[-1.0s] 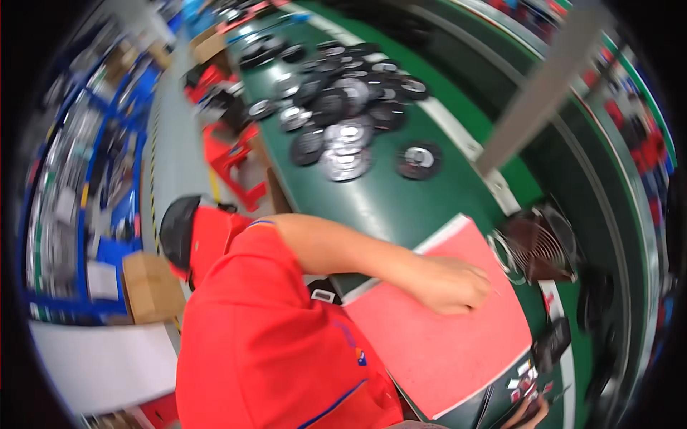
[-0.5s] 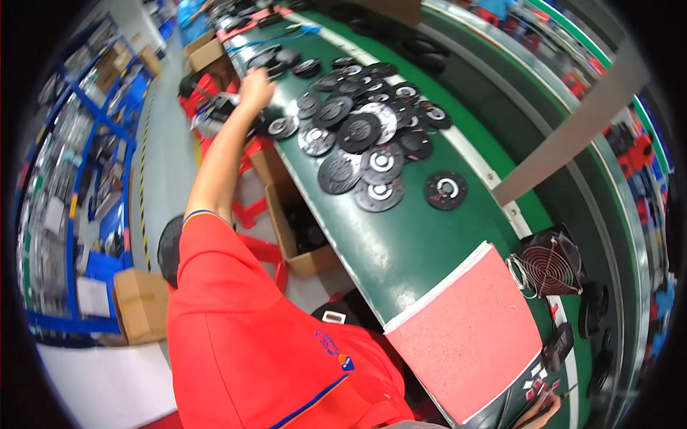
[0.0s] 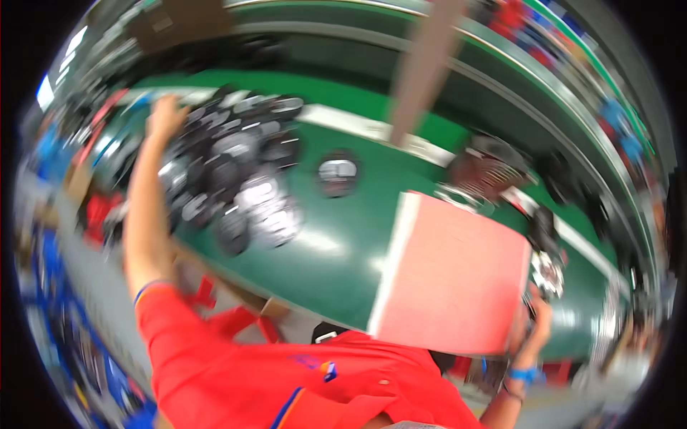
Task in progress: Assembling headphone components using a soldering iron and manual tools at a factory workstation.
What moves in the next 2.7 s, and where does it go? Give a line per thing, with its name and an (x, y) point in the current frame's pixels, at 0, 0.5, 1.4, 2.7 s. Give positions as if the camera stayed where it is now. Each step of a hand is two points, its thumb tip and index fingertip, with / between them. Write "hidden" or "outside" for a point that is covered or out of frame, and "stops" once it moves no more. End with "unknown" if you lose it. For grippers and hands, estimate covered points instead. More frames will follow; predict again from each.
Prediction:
soldering iron: (530, 308) (516, 329) (510, 321) (482, 253)
black headphones with exposed green circuit board: hidden hidden (300, 214) (430, 294)
left hand: (181, 112)/(175, 100) (221, 88)/(218, 84) (267, 179)/(268, 146) (293, 162)/(291, 158)
right hand: (526, 311)/(533, 301) (499, 332)/(507, 325) (494, 326)/(497, 325) (464, 280)/(470, 265)

